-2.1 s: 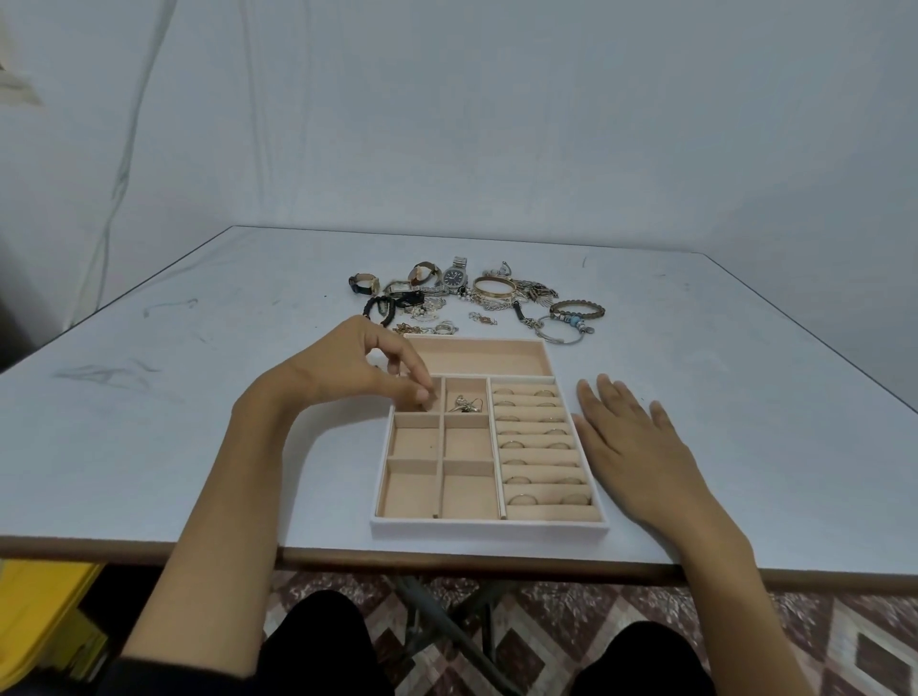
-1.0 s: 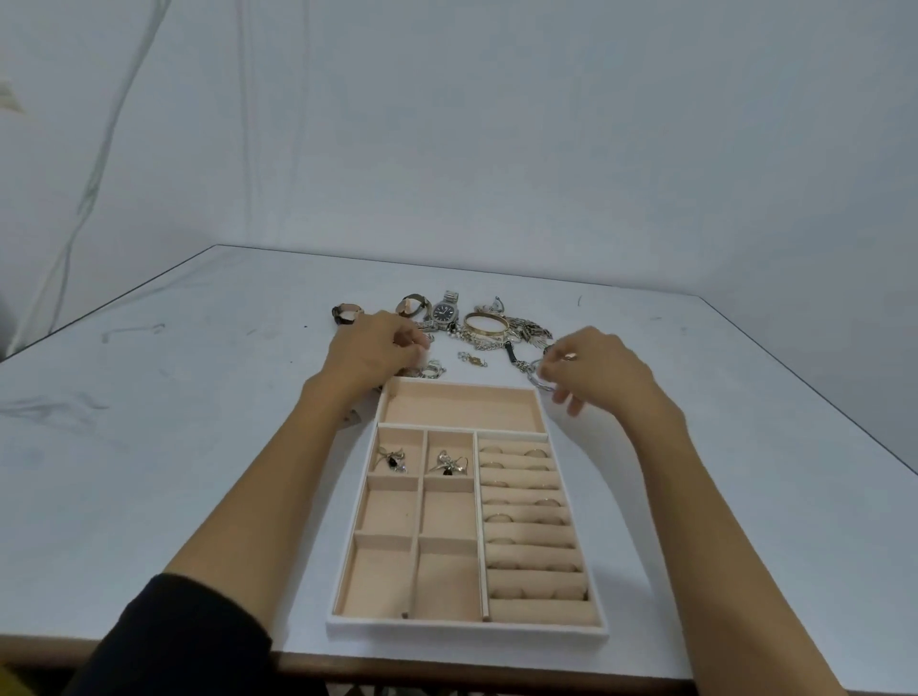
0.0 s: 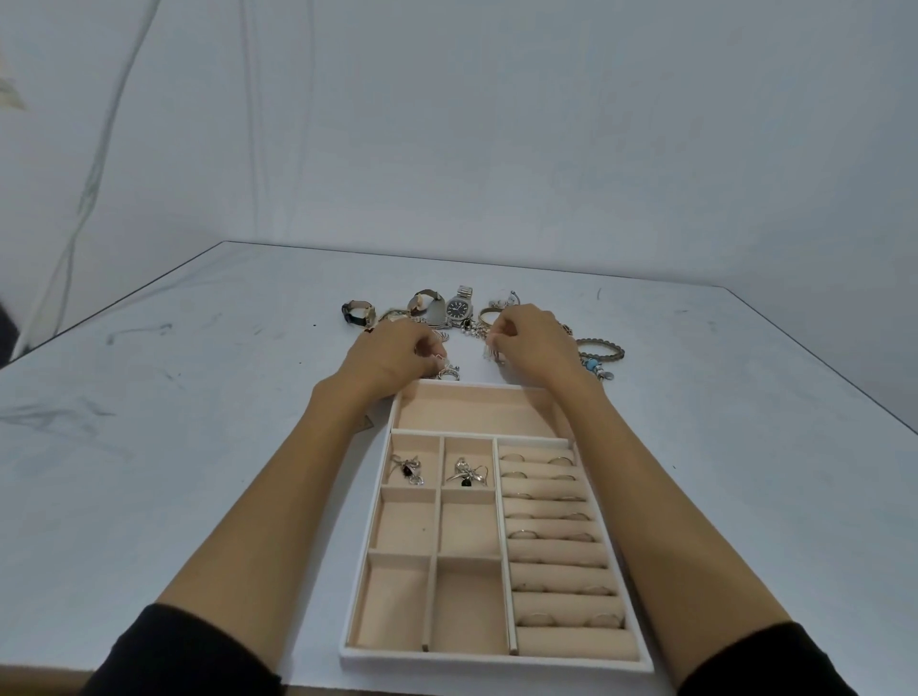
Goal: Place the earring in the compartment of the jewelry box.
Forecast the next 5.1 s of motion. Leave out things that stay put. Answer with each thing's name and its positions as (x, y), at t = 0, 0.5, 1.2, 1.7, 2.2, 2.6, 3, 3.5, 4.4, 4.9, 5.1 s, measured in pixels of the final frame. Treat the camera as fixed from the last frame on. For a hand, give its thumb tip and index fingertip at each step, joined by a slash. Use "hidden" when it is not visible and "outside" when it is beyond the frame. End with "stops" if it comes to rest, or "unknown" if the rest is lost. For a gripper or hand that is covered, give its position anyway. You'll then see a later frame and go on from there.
silver dangling earring: (439, 353) (442, 335) (432, 326) (431, 329) (422, 379) (414, 517) (408, 524) (399, 517) stops
gold dangling earring: (493, 349) (488, 334) (491, 348) (500, 342) (485, 341) (475, 403) (479, 421) (467, 431) (469, 485) (470, 513) (470, 513)
left hand: (443, 361)/(442, 359) (443, 322)/(444, 317) (428, 309)/(434, 303) (429, 306)/(436, 301) (408, 372)/(418, 368) (414, 512)/(413, 496) (418, 508)/(423, 491) (359, 450)/(358, 401) stops
right hand: (500, 337)/(491, 340) (489, 309)/(487, 312) (505, 354)/(497, 331) (518, 336)/(496, 313) (499, 327)/(479, 306) (494, 390)/(479, 367) (499, 405)/(487, 381) (488, 419)/(477, 398) (452, 526)/(429, 513) (520, 400)/(500, 383) (529, 374)/(519, 375)

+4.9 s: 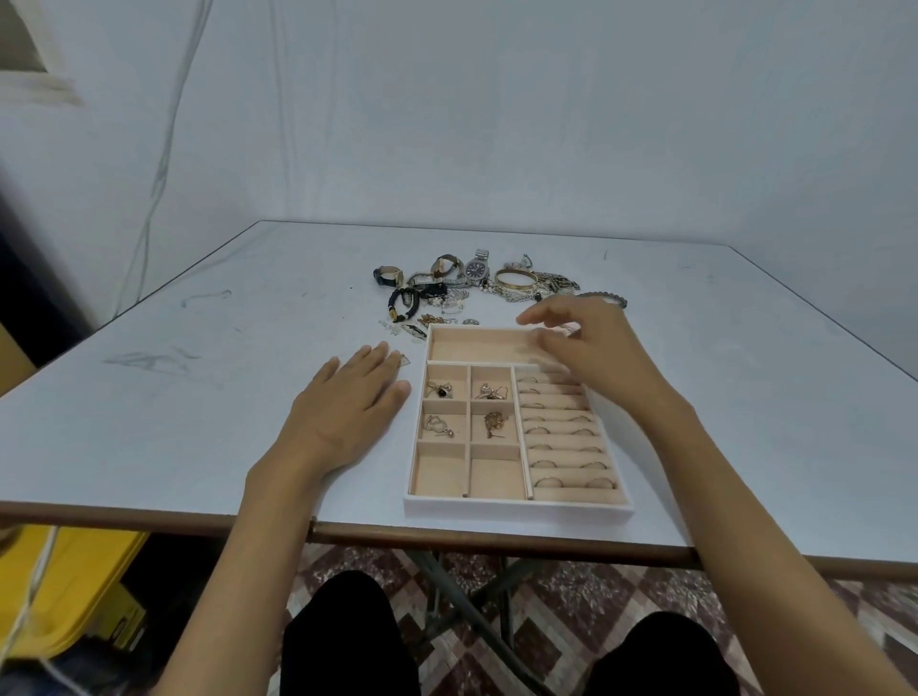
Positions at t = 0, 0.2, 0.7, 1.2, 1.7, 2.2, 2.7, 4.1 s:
gold link chain: (432, 319) (432, 319) (432, 319) (430, 314) (422, 297) (423, 285) (421, 279) (434, 332)
silver dangling earring: hidden hidden hidden hidden (451, 306) (454, 309) (460, 306) (475, 463)
left hand: (400, 378)/(399, 344) (402, 377)/(398, 345) (411, 297)/(416, 296) (421, 296)/(421, 303) (415, 263)/(420, 269) (416, 247)/(422, 252) (413, 237)/(419, 239) (429, 272)/(438, 271)
right hand: (532, 334)/(516, 320) (540, 317)/(532, 318) (478, 304)/(474, 302) (449, 321)/(451, 316) (464, 317)/(452, 313) (469, 314)/(453, 307) (477, 301)/(461, 299) (479, 458)/(472, 447)

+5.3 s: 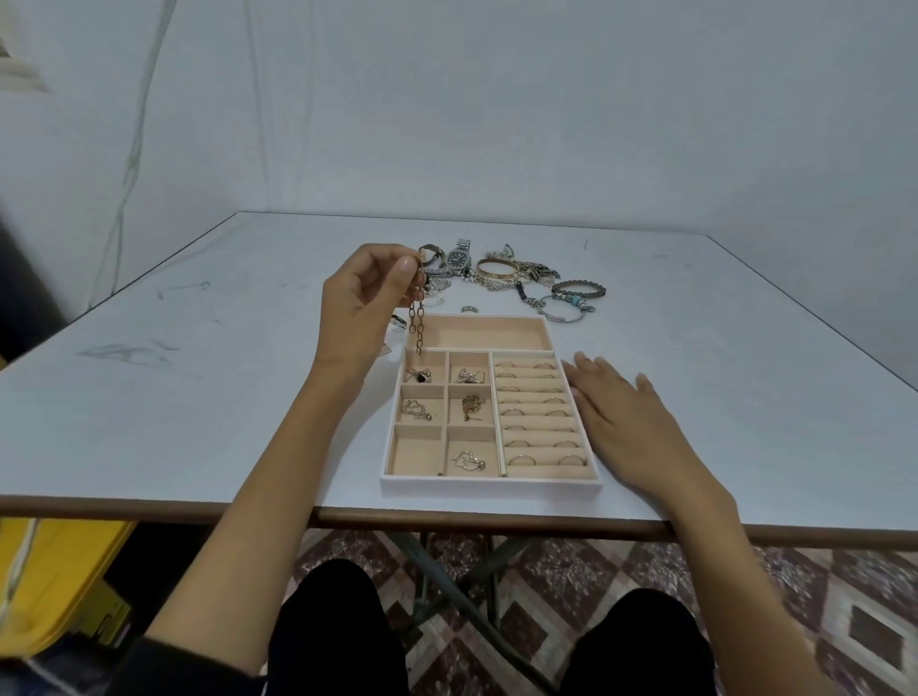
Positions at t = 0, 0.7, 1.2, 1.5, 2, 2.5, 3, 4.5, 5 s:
gold link chain: (419, 316) (423, 327) (436, 379) (433, 408) (429, 441) (428, 443) (428, 448) (417, 458) (413, 458)
left hand: (408, 262)/(418, 260) (417, 261)/(429, 259) (432, 310)/(448, 308) (430, 366)/(442, 365) (426, 434)/(435, 430) (415, 444)/(448, 432) (434, 438)/(442, 430) (432, 414)/(448, 433) (411, 412)/(449, 429)

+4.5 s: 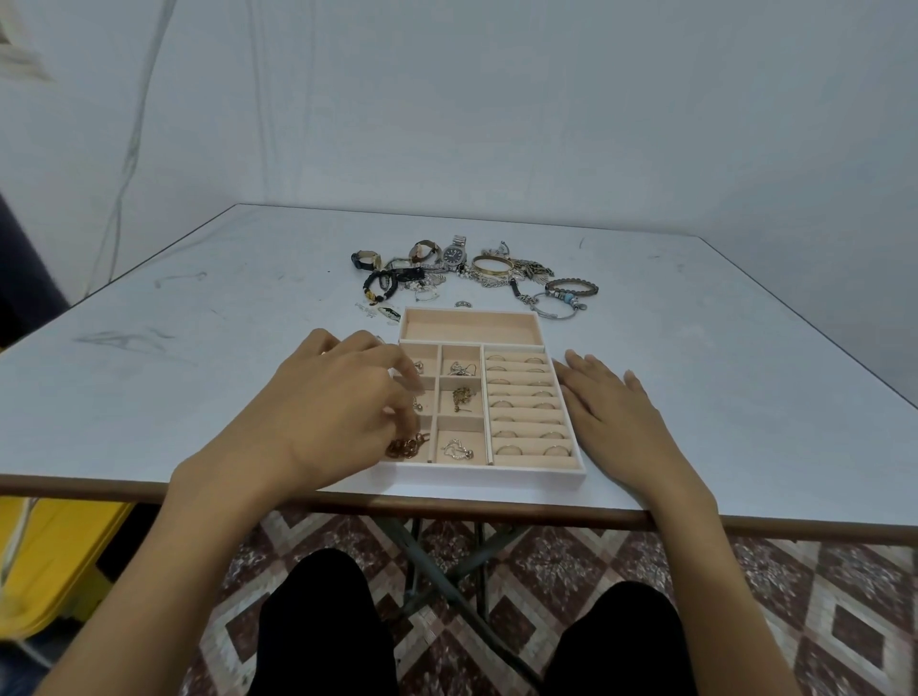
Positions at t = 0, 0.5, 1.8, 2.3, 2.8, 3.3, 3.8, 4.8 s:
pearl hoop earring: hidden hidden (434, 279) (434, 279) (434, 279) (434, 279) (435, 281) (487, 285)
pearl hoop earring: (425, 296) (425, 296) (425, 296) (425, 296) (430, 286) (430, 284) (427, 287) (425, 254)
left hand: (422, 404)/(438, 422) (402, 401)/(439, 419) (395, 293)/(415, 290) (424, 295)/(412, 295) (420, 290)/(413, 289) (421, 274)/(414, 280) (415, 279)/(418, 284) (417, 242)/(418, 246)
right hand: (564, 382)/(546, 352) (563, 382)/(545, 353) (567, 341)/(560, 350) (557, 339)/(559, 352) (473, 279)/(467, 285) (440, 271)/(434, 270) (448, 277)/(439, 275) (487, 287)/(486, 280)

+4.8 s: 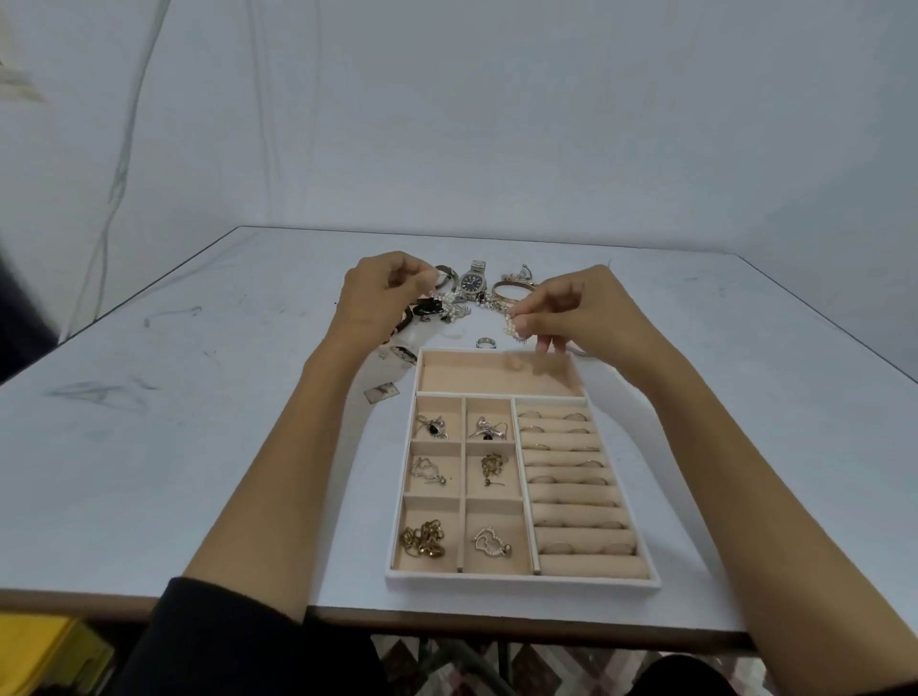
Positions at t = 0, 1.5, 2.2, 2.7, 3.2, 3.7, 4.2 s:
pearl hoop earring: (516, 326) (491, 474) stops
pearl hoop earring: (446, 293) (436, 337) (440, 342) (441, 340) (440, 342) (454, 361) (493, 545)
left hand: (435, 275)/(435, 279) (419, 317)/(421, 320) (424, 323)/(427, 321) (427, 323)/(430, 323) (426, 325)/(431, 325) (444, 344)/(450, 339) (516, 518)/(522, 516)
right hand: (517, 328)/(515, 319) (504, 449)/(477, 455) (498, 450)/(481, 464) (493, 461)/(478, 469) (533, 390)/(510, 366) (619, 455)/(611, 405) (617, 454)/(611, 405)

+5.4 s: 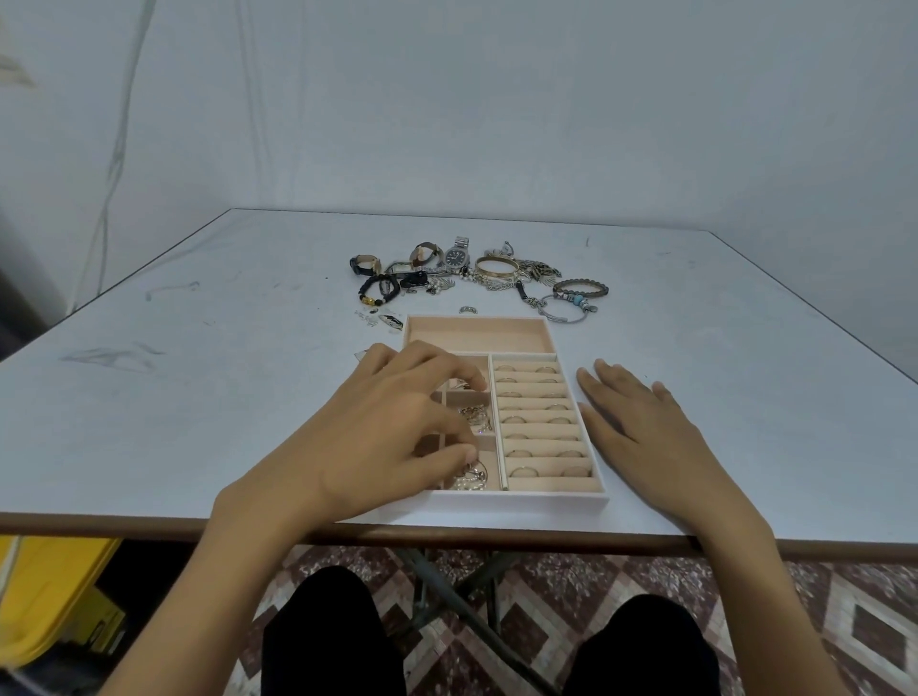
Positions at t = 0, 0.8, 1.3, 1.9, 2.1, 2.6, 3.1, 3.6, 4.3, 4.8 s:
small silver ring: (468, 310) (468, 310) (468, 310) (466, 310) (470, 310) (476, 283) (473, 280) (464, 355) (463, 377) (462, 378)
pearl chain bracelet: hidden hidden hidden (433, 286) (434, 281) (421, 242) (412, 243) (413, 283) (402, 291) (412, 291)
left hand: (480, 448)/(476, 457) (415, 289)/(413, 296) (417, 293)/(425, 289) (423, 277)/(414, 294) (416, 268)/(409, 288) (419, 214)/(418, 219) (412, 196)/(416, 187) (402, 215)/(408, 196) (396, 220)/(400, 197) (402, 228)/(407, 208)
right hand: (581, 402)/(579, 362) (585, 372)/(574, 373) (507, 281)/(498, 273) (470, 308)/(463, 305) (477, 306)/(467, 304) (484, 285)/(474, 282) (480, 285)/(468, 274) (467, 360)/(455, 348) (458, 372)/(458, 371) (455, 381)/(455, 371)

